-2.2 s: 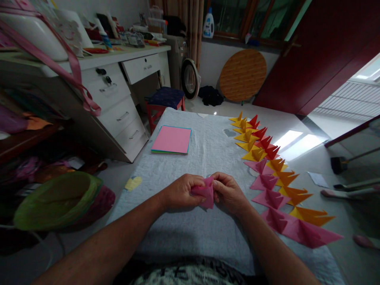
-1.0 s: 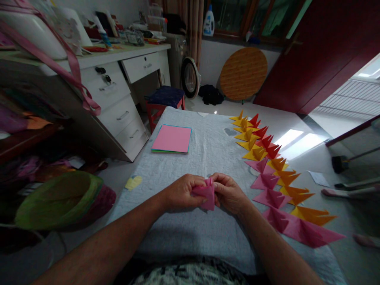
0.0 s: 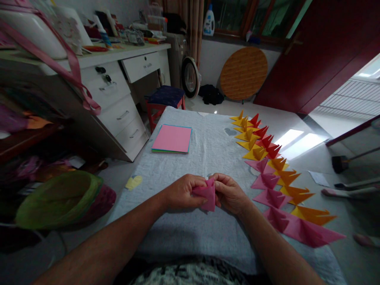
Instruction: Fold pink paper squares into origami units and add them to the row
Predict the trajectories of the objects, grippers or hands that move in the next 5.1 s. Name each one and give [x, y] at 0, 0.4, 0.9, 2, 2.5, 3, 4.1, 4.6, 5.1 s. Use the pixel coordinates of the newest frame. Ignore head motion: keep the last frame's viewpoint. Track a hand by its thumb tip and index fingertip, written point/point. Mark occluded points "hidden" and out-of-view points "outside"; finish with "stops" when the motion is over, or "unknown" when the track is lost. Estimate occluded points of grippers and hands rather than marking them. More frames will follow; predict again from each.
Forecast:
folded pink origami paper: [207, 195] [207, 196] [207, 196] [207, 189] [204, 179] [199, 180] [197, 183] [199, 190] [198, 189]
left hand: [209, 206]/[216, 204] [208, 206]/[212, 206] [203, 205]/[213, 205] [213, 196]/[210, 200] [207, 186]/[206, 188] [207, 182]/[205, 182] [199, 167]/[200, 156] [205, 179]/[203, 184] [205, 182]/[200, 181]
right hand: [213, 182]/[210, 185] [213, 185]/[209, 187] [212, 185]/[211, 187] [211, 179]/[217, 187] [212, 180]/[210, 183] [206, 186]/[207, 190] [207, 189]/[210, 194] stops

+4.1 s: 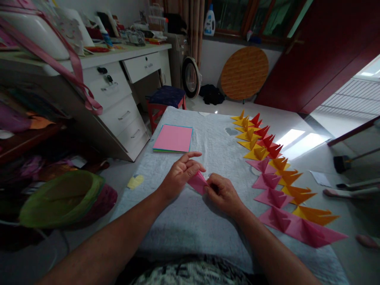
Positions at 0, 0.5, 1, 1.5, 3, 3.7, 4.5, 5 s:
folded pink origami paper: [198, 182] [200, 190] [199, 188] [200, 189] [203, 178] [203, 166] [206, 167] [207, 167]
left hand: [200, 166]/[202, 155] [207, 178]/[204, 183] [207, 181]/[201, 181] [206, 180]/[203, 183] [191, 156]/[187, 162] [208, 171]/[206, 170] [203, 175]/[203, 158] [203, 173]/[202, 161]
right hand: [208, 188]/[211, 193] [208, 187]/[211, 193] [208, 186]/[210, 192] [207, 184]/[209, 190] [214, 176]/[217, 185] [213, 177]/[210, 176] [216, 173]/[217, 166] [217, 174]/[216, 169]

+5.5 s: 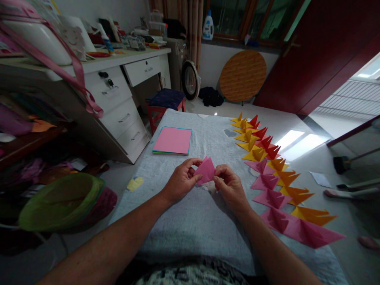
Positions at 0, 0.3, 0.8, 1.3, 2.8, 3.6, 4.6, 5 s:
left hand: [202, 176]/[204, 163] [203, 177]/[204, 169] [203, 179]/[209, 179] [201, 174]/[207, 173] [202, 178]/[210, 179] [205, 177]/[206, 179] [206, 179]/[204, 177] [205, 180]/[206, 181]
right hand: [213, 176]/[216, 178] [214, 176]/[217, 178] [215, 175]/[218, 176] [214, 174]/[215, 174] [214, 177]/[211, 176] [212, 181]/[205, 170] [212, 181]/[204, 173] [211, 182]/[205, 177]

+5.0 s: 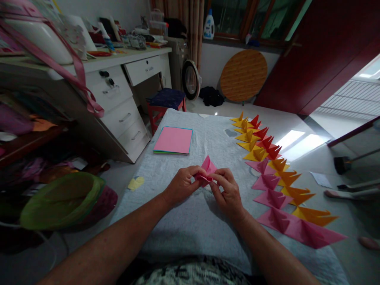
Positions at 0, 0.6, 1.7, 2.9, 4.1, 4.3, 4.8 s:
folded pink origami paper: [207, 170] [206, 171] [207, 170] [208, 185] [210, 194] stops
left hand: [206, 180]/[207, 181] [208, 180]/[207, 181] [208, 178]/[201, 181] [215, 191]/[211, 186] [216, 198]/[215, 193] stops
right hand: [212, 181]/[206, 177] [213, 181]/[208, 178] [211, 178]/[211, 183] [211, 180]/[214, 188] stops

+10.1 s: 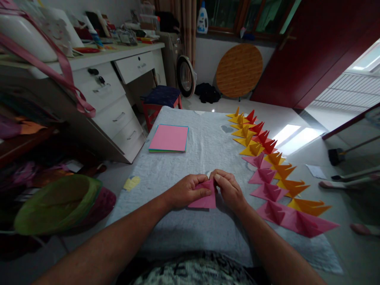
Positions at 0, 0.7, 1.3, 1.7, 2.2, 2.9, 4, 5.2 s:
folded pink origami paper: [205, 194] [204, 184] [205, 186] [206, 189] [206, 189] [206, 191] [207, 189] [203, 169]
left hand: [213, 193]/[212, 193] [213, 188]/[207, 188] [211, 191]/[210, 187] [210, 194]/[210, 190] [212, 194]/[211, 191] [214, 188]/[212, 190] [214, 186]/[205, 191] [204, 172]/[203, 162]
right hand: [214, 175]/[214, 188] [205, 185]/[208, 184] [208, 180]/[206, 186] [209, 183]/[208, 188] [207, 184]/[209, 189] [211, 178]/[215, 188] [213, 174]/[216, 185] [209, 178]/[210, 181]

